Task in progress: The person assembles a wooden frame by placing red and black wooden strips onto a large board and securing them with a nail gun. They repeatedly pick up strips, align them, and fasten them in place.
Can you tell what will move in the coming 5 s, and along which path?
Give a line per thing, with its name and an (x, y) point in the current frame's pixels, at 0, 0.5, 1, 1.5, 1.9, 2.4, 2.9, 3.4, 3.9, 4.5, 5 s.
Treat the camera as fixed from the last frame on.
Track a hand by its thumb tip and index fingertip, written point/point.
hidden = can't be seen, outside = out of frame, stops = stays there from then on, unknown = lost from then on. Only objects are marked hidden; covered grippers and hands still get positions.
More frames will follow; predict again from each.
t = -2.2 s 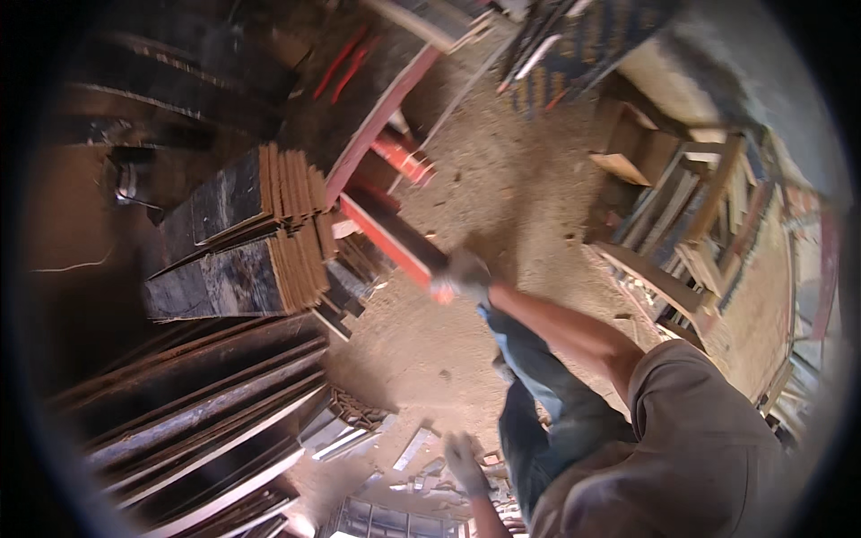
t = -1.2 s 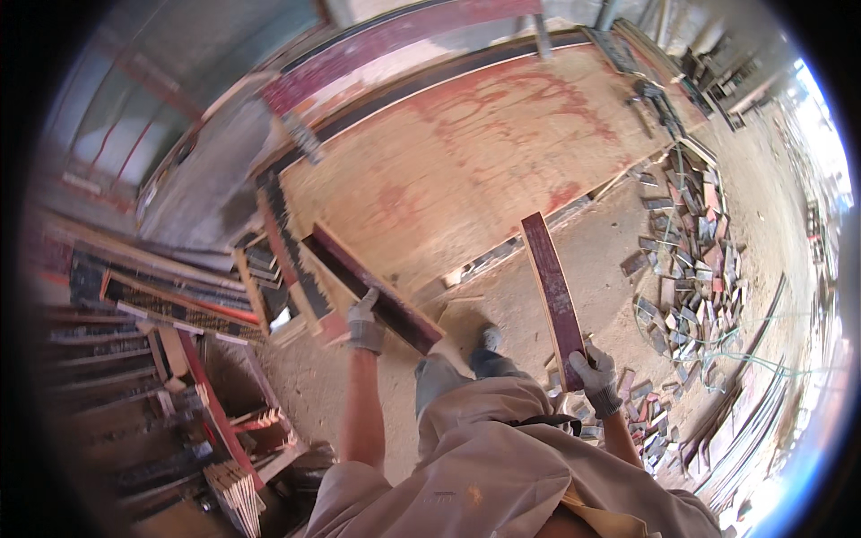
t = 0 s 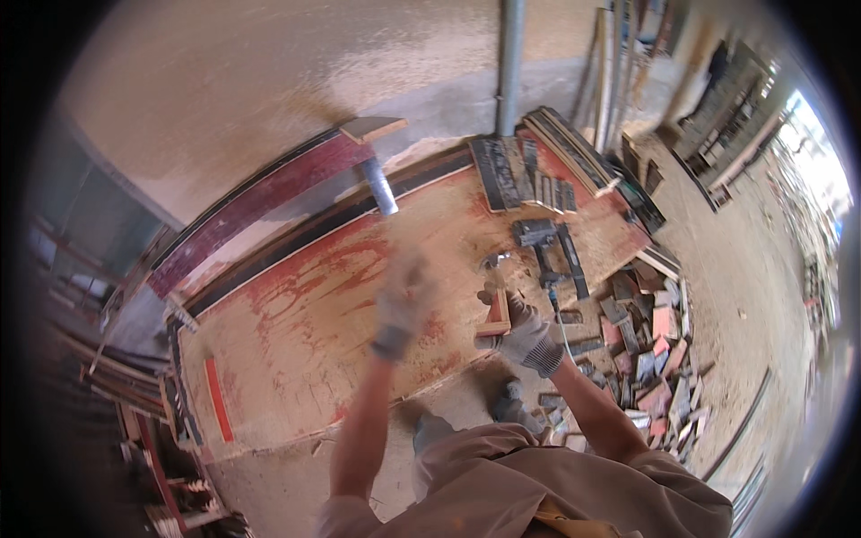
maroon and red wooden strip: (498, 316) (476, 303) (477, 329) (471, 321) (466, 326) (469, 325) (472, 326) (472, 329) (485, 318) hidden hidden
black plywood strip: (373, 129) (409, 173) (434, 241) (440, 241) (439, 240) (433, 246) (431, 246) (424, 249) (425, 261) (440, 256) (442, 260)
black pneumatic nail gun: (549, 249) (549, 249) (549, 249) (549, 249) (549, 249) (549, 249) (549, 249) (549, 249) (544, 244) (596, 298) (573, 305)
left hand: (437, 286)/(418, 248) (413, 232)/(403, 219) (467, 336)/(456, 315) (472, 340)/(452, 325) (470, 339)/(453, 325) (466, 343)/(453, 327) (467, 346)/(453, 330) (467, 352)/(451, 337) (480, 354)/(462, 339) (489, 334)/(478, 322) (493, 330)/(482, 318)
right hand: (476, 342)/(489, 288) (467, 321)/(465, 275) (469, 347)/(462, 298) (475, 345)/(463, 311) (472, 348)/(459, 313) (475, 347)/(462, 312) (477, 346)/(463, 310) (476, 346)/(462, 312) (535, 257)/(555, 245) (599, 336)/(604, 344) (572, 347)/(576, 361)

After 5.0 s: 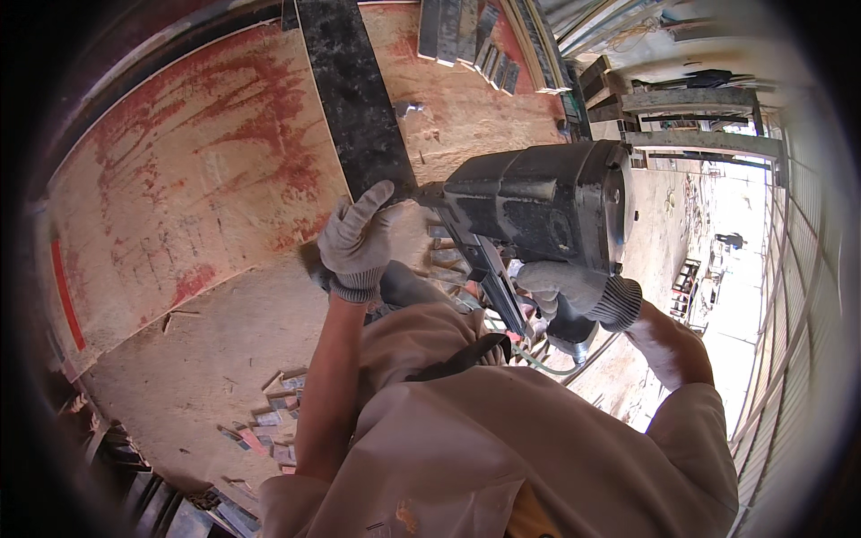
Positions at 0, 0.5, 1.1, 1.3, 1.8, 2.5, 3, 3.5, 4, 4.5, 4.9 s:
maroon and red wooden strip: hidden (350, 190) (345, 188) (346, 189) (351, 199) (358, 210) (345, 209) (347, 204) (350, 206) (345, 200) (341, 194)
black plywood strip: (350, 87) (357, 87) (363, 89) (361, 87) (346, 72) (316, 150) (309, 151) (312, 148) (308, 95) (324, 58) (342, 60)
black pneumatic nail gun: (527, 215) (535, 215) (526, 211) (540, 208) (496, 91) (494, 64) (483, 78) (475, 82) (477, 42) outside hidden
left hand: (393, 208)/(385, 188) (395, 207)/(388, 187) (395, 207)/(389, 183) (393, 210)/(388, 184) (383, 210)/(352, 185) (328, 224)/(327, 177) (322, 227)/(320, 182) (324, 227)/(319, 181) (328, 211)/(335, 179) (235, 36)/(248, 55) outside
right hand: (514, 273)/(514, 293) (523, 280)/(514, 297) (515, 280)/(510, 291) (529, 277)/(531, 289) (537, 157)/(513, 155) (488, 74)/(516, 76) (490, 83)/(520, 84) (496, 89)/(517, 90) (515, 67)/(540, 54) outside outside

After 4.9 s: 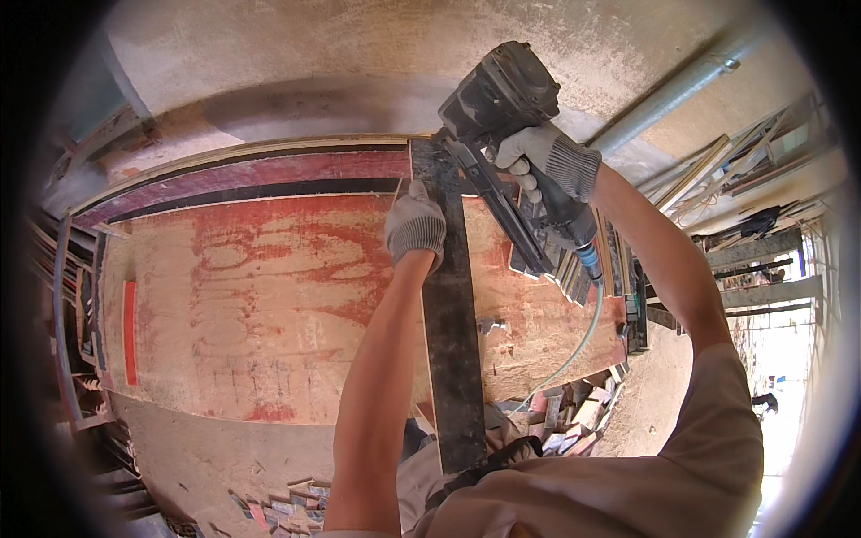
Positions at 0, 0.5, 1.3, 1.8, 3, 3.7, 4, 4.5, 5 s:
bright red wooden strip: (129, 332) (129, 332) (129, 332) (129, 332) (129, 332) (114, 411) (103, 405) (95, 409) (97, 416)
black plywood strip: (449, 303) (451, 309) (451, 307) (464, 309) (476, 304) stops
black plywood strip with white scuffs: (61, 316) (61, 316) (61, 316) (61, 316) (54, 323) hidden hidden hidden (52, 369)
black pneumatic nail gun: (500, 121) (495, 113) (500, 143) (576, 228) (191, 330) (174, 340) stops
left hand: (416, 185)/(418, 209) (419, 180)/(417, 212) (408, 189)/(413, 228) (432, 194)/(422, 192) (151, 393)/(134, 374) (107, 428)/(103, 400) (98, 423)/(86, 398) (93, 419)/(81, 387) (94, 418)/(82, 385)
right hand: (501, 161)/(511, 161) (502, 145)/(514, 151) (524, 191)/(534, 192) (591, 271)/(594, 278) (201, 348)/(207, 319) (116, 408)/(117, 419) (108, 409)/(115, 401) (86, 404)/(91, 406) (90, 408)/(97, 407)

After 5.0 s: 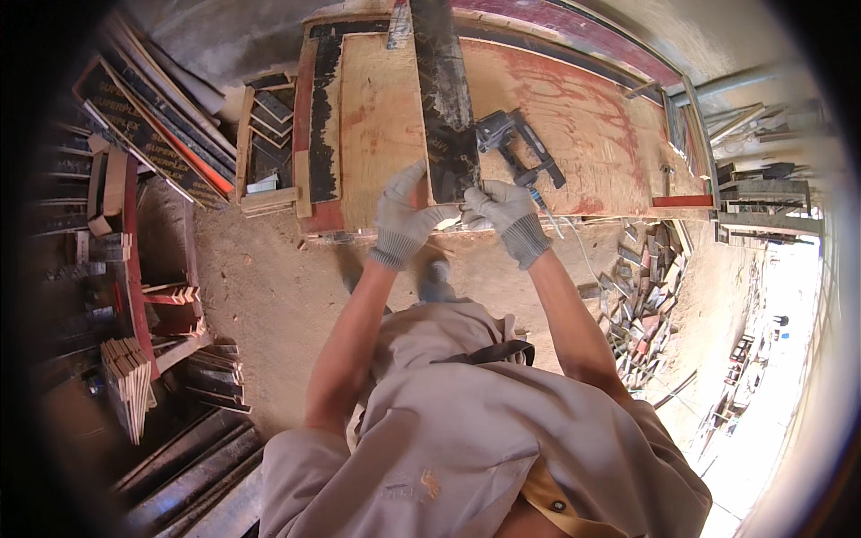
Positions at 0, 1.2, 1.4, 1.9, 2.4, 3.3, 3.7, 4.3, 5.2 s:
bright red wooden strip: (449, 215) hidden hidden hidden hidden (429, 199) (434, 199) stops
black plywood strip with white scuffs: (444, 97) (459, 77) (445, 98) (447, 116) (449, 111) (451, 111) (451, 115) (456, 107) (452, 106)
black pneumatic nail gun: (514, 141) (514, 141) (505, 141) (583, 213) (558, 228) (558, 226) (550, 222) (544, 190) (549, 194)
left hand: (457, 215)/(425, 165) (451, 229)/(440, 191) (446, 238)/(440, 197) (453, 217)/(445, 181) (453, 218)/(446, 180) (456, 221)/(450, 184) (448, 224)/(449, 188) (443, 218)/(444, 189) (445, 217)/(440, 188)
right hand: (468, 192)/(465, 195) (507, 177)/(529, 159) (489, 162)/(517, 140) (573, 252)/(576, 272) (546, 298)/(527, 300) (541, 284)/(526, 299) (529, 284)/(523, 306) (561, 224)/(559, 244) (568, 199)/(567, 216)

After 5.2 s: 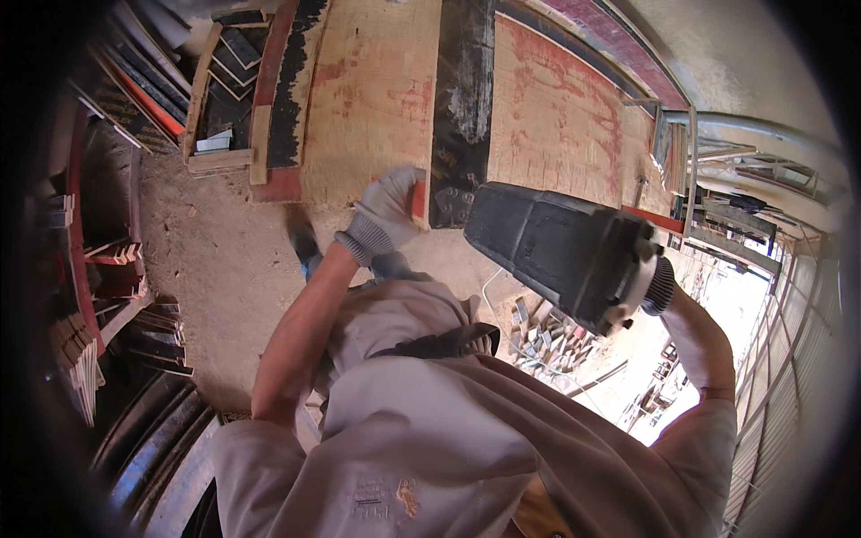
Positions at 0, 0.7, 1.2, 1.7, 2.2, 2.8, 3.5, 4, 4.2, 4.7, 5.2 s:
maroon and red wooden strip: (654, 219) (654, 219) (654, 219) (654, 219) (654, 219) (654, 219) (654, 219) (654, 219) (654, 219) (654, 219) (695, 215)
bright red wooden strip: (418, 199) (391, 202) (392, 193) (392, 193) (392, 193) (392, 193) (392, 193) (392, 193) (392, 193) (392, 193) (727, 232)
black plywood strip: (691, 172) (691, 172) (691, 172) (691, 172) (691, 172) (691, 172) (691, 172) (691, 172) (691, 172) (691, 172) (741, 196)
black plywood strip with white scuffs: (463, 97) (466, 92) (491, 3) outside outside outside hidden hidden hidden (628, 75) (669, 81)
long maroon wooden frame panel: (619, 40) (619, 40) (619, 40) (619, 40) (619, 40) (619, 40) (619, 40) (619, 40) (619, 40) (619, 40) (671, 58)
black pneumatic nail gun: (562, 253) (602, 206) outside outside outside outside (553, 330) (610, 282) (639, 231) (658, 190) hidden
left hand: (423, 218)/(424, 187) (417, 217)/(411, 163) outside outside outside outside (578, 123)/(573, 114) (558, 160)/(552, 156) (574, 175)/(562, 168) (614, 24)/(576, 27) outside
right hand: (578, 260)/(569, 273) (585, 262)/(575, 267) outside/(594, 11) outside outside outside (530, 328)/(530, 329) (592, 285)/(590, 287) (625, 243)/(625, 244) (649, 203)/(648, 199) (674, 238)/(668, 237)

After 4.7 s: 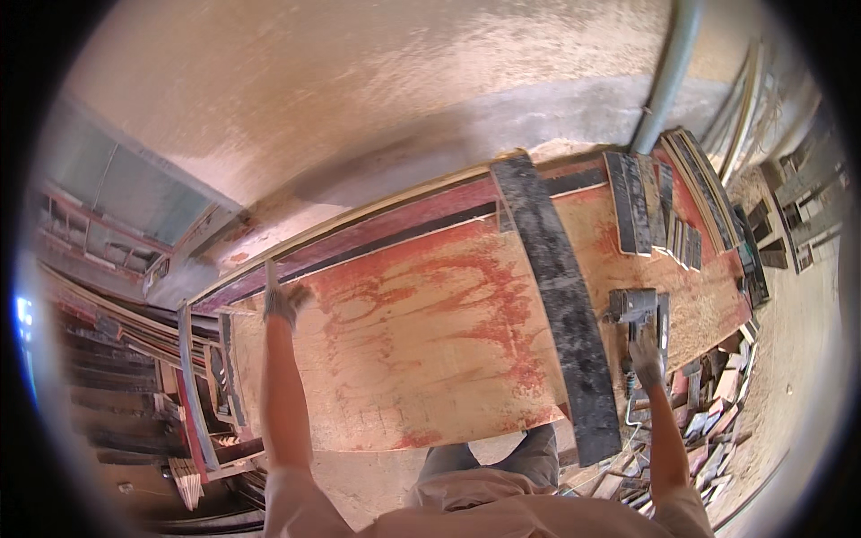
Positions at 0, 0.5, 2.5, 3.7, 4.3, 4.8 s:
maroon and red wooden strip: (565, 410) (524, 444) hidden hidden hidden hidden
bright red wooden strip: (239, 451) (186, 489) hidden hidden hidden hidden
black plywood strip: (565, 299) (580, 343) hidden hidden hidden hidden
black plywood strip with white scuffs: (192, 390) (162, 408) hidden hidden hidden hidden
long maroon wooden frame panel: (343, 242) (307, 220) (421, 431) hidden hidden hidden
black pneumatic nail gun: (638, 316) hidden (654, 333) hidden hidden hidden
short reddish wood offcut: hidden hidden hidden (694, 457) (664, 485) (665, 486)
narrow grey wood offcut: hidden hidden hidden hidden (683, 472) (666, 493)
left hand: (267, 263)/(288, 276) (193, 254)/(201, 250) (417, 484)/(412, 492) (675, 488)/(673, 485) (670, 483)/(662, 476) (670, 481)/(665, 476)
right hand: (634, 346)/(641, 334) (617, 441)/(615, 436) outside (680, 464)/(682, 471) (670, 492)/(665, 492) (660, 500)/(655, 503)

